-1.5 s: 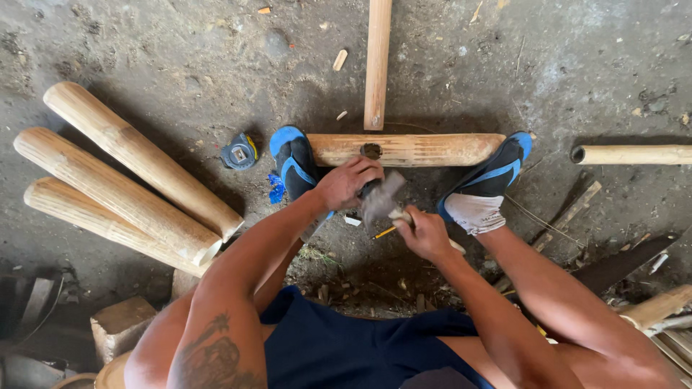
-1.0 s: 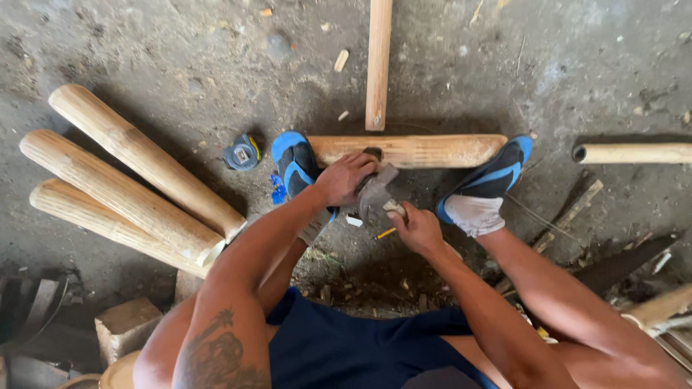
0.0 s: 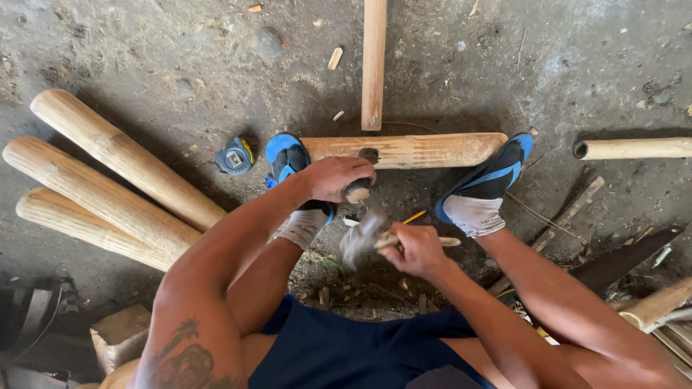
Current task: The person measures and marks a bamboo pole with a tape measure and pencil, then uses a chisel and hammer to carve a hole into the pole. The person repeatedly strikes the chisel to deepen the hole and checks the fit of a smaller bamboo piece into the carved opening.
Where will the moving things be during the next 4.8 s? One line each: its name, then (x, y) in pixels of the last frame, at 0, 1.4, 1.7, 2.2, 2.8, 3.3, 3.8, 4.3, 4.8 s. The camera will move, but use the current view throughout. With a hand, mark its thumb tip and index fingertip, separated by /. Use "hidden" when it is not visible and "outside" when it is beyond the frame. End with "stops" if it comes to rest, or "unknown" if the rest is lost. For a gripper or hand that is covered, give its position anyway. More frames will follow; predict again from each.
claw hammer: (389, 240) (412, 231) (408, 238) (407, 244) (402, 252) (407, 231) (406, 223) (415, 223) (415, 227)
dark-handled chisel: (360, 184) (366, 192) (382, 185) (377, 186) (380, 186) (378, 181) (379, 180) (387, 183) (391, 181)
left hand: (350, 202)/(371, 180) (359, 197)/(378, 197) (375, 194)/(396, 196) (361, 197)/(389, 194) (365, 190)/(390, 189) (365, 196)/(392, 186) (375, 201)/(397, 182) (376, 198)/(396, 178) (380, 209)/(411, 190)
right hand: (379, 244)/(393, 238) (408, 239)/(420, 234) (402, 246)/(418, 241) (398, 253)/(417, 246) (390, 249)/(406, 237) (400, 239)/(414, 232) (401, 237)/(418, 233) (402, 232)/(412, 223) (409, 237)/(422, 235)

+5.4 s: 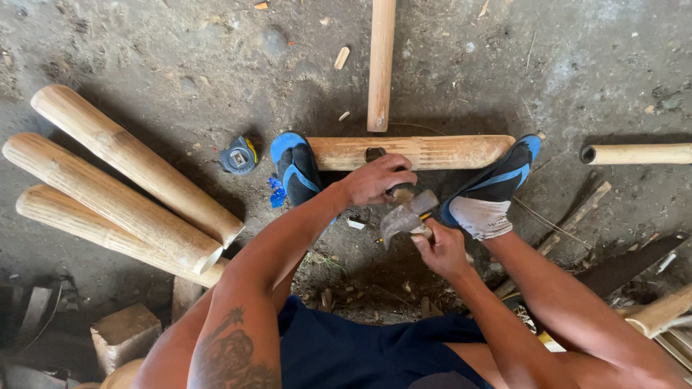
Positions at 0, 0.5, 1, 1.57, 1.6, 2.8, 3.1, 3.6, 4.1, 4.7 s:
claw hammer: (422, 227) (424, 226) (406, 212) (403, 228) (404, 228) (380, 215) (379, 205) (414, 228) stops
dark-handled chisel: (397, 184) (390, 179) (379, 167) (365, 186) (365, 186) (362, 172) (371, 161) (387, 178) (392, 178) (394, 181)
left hand: (393, 203)/(414, 181) (386, 198)/(404, 177) (373, 183)/(399, 175) (351, 201)/(378, 187) (351, 201)/(378, 186) (362, 188)/(374, 169) (359, 183)/(377, 162) (402, 209)/(416, 195) (389, 200)/(418, 187) (386, 191)/(412, 181)
right hand: (412, 229)/(420, 226) (412, 221)/(415, 219) (404, 218)/(413, 215) (398, 237)/(409, 231) (398, 237)/(409, 231) (372, 226)/(394, 223) (375, 216)/(393, 212) (406, 235)/(418, 234) (417, 239)/(430, 238) (411, 228)/(418, 226)

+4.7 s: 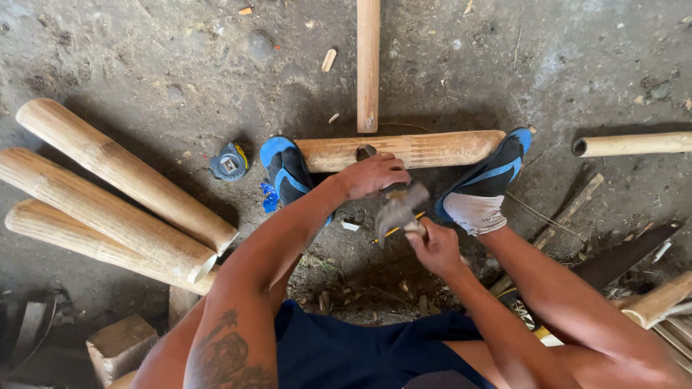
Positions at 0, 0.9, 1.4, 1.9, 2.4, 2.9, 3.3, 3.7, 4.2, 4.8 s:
claw hammer: (413, 225) (388, 232) (393, 231) (394, 226) (385, 201) (392, 219) (399, 197) (408, 216) (401, 230) (432, 102)
dark-handled chisel: (388, 178) (357, 176) (362, 177) (365, 175) (365, 157) (363, 167) (355, 143) (364, 183) (370, 179) (317, 73)
left hand: (380, 189)/(406, 178) (344, 182)/(371, 171) (354, 190)/(372, 172) (353, 190)/(374, 168) (358, 179)/(376, 161) (350, 186)/(374, 159) (361, 151)/(364, 125) (349, 188)/(376, 177) (357, 183)/(384, 173) (333, 86)/(306, 60)
right hand: (406, 225)/(413, 223) (381, 240)/(392, 227) (389, 240)/(401, 232) (386, 228)/(398, 224) (377, 209)/(392, 208) (385, 226)/(400, 218) (393, 206)/(405, 203) (403, 224)/(411, 221) (391, 233)/(406, 230) (431, 121)/(439, 114)

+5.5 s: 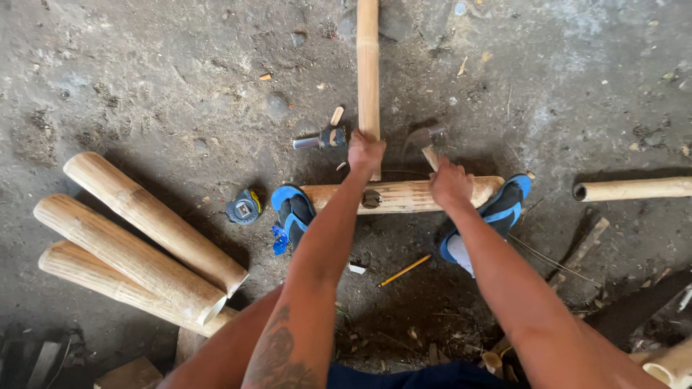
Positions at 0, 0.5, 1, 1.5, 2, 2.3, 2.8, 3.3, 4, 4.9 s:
claw hammer: (432, 159) (435, 210) (487, 239) (547, 234) (489, 223) (447, 200) (440, 168) (451, 187) stops
slim bamboo pole: (369, 84) (359, 174) (365, 224) (403, 228) (399, 220) (400, 227) (410, 217) (405, 191) (384, 275) (318, 72)
left hand: (383, 146)/(360, 131) (382, 161)/(356, 132) (385, 198)/(364, 162) (413, 209)/(397, 170) (411, 199)/(393, 157) (413, 204)/(397, 162) (441, 188)/(410, 149) (437, 189)/(421, 160) (429, 275)/(436, 241) (337, 133)/(329, 133)
right hand: (431, 175)/(442, 156) (427, 215)/(434, 206) (469, 237)/(474, 230) (523, 253)/(545, 239) (509, 241)/(521, 219) (464, 225)/(476, 203) (425, 173)/(438, 162) (379, 193)/(384, 161) (368, 219)/(382, 201) (362, 177)/(364, 163)

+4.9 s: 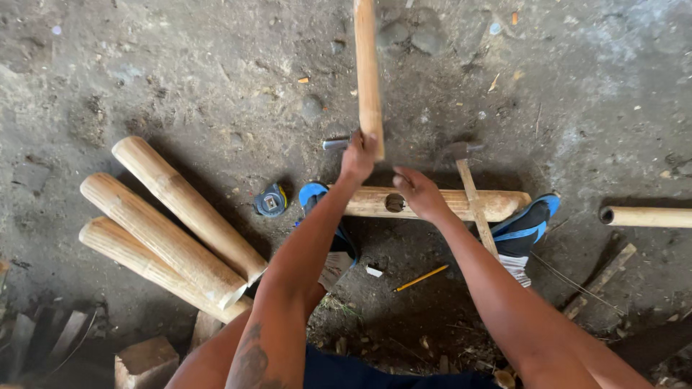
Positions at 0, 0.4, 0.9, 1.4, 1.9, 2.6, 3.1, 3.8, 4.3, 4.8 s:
slim bamboo pole: (368, 76) (366, 66) (342, 95) stops
slim bamboo pole with dark opening: (651, 217) (651, 217) (651, 217) (651, 217) (651, 217) (682, 235) (568, 174) (686, 294) (644, 311) (644, 311)
thick bamboo piece with carved hole: (437, 203) (437, 189) (435, 210) stops
left hand: (375, 134)/(366, 134) (385, 160)/(379, 135) (439, 228)/(458, 189) (554, 268)/(564, 237) (575, 279)/(580, 263) (569, 274)/(576, 261) (571, 255)/(643, 237) outside (687, 352)/outside (674, 340)/(687, 321)
right hand: (396, 179)/(398, 166) (441, 210)/(439, 176) (474, 216)/(483, 197) (561, 228)/(567, 227) (615, 230)/(619, 247) (676, 257)/(648, 245) (607, 277)/(657, 262) (683, 350)/(667, 343) (646, 370)/(638, 385) outside/(669, 382)

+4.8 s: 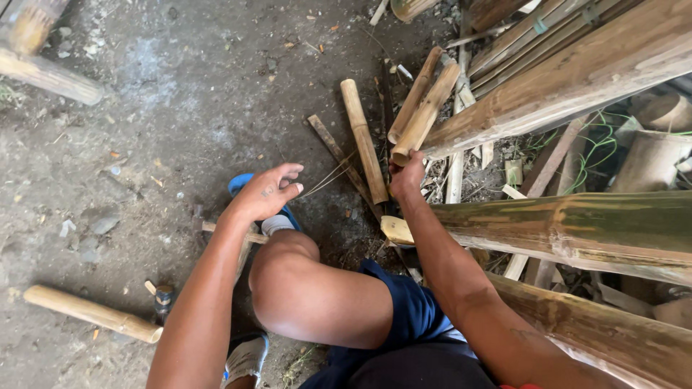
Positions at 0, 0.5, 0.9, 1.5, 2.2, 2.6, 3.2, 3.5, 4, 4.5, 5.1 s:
wider hollow bamboo tube: (425, 112) (247, 100) (46, 309) outside outside (103, 334) (5, 346) (9, 343) (43, 329) (86, 333) (82, 321)
yellow pencil: (284, 292) (284, 292) (284, 292) (285, 297) (253, 263) (158, 284) (210, 269) (236, 264) (229, 267) (233, 281) (238, 271)
thick bamboo piece with carved hole: (243, 257) (243, 257) (243, 257) (243, 257) (243, 257) (243, 257) (243, 257) (137, 349) outside stops
left hand: (299, 189)/(299, 167) (267, 183)/(263, 136) (141, 239)/(66, 221) (31, 350)/outside (50, 343)/(32, 336) (86, 337)/(102, 316) (102, 301)/(37, 297) (97, 299)/(41, 297) (119, 294)/(68, 286) (145, 311)/(96, 290) (140, 306)/(91, 283)
right hand: (414, 149)/(403, 148) (350, 144)/(342, 118) (141, 241)/(114, 234) (289, 282)/(282, 284) (255, 279)/(255, 277) (159, 311)/(139, 284) (207, 284)/(183, 265) (234, 255)/(207, 255) (222, 273)/(207, 259) (212, 278)/(198, 265) (225, 270)/(216, 260)

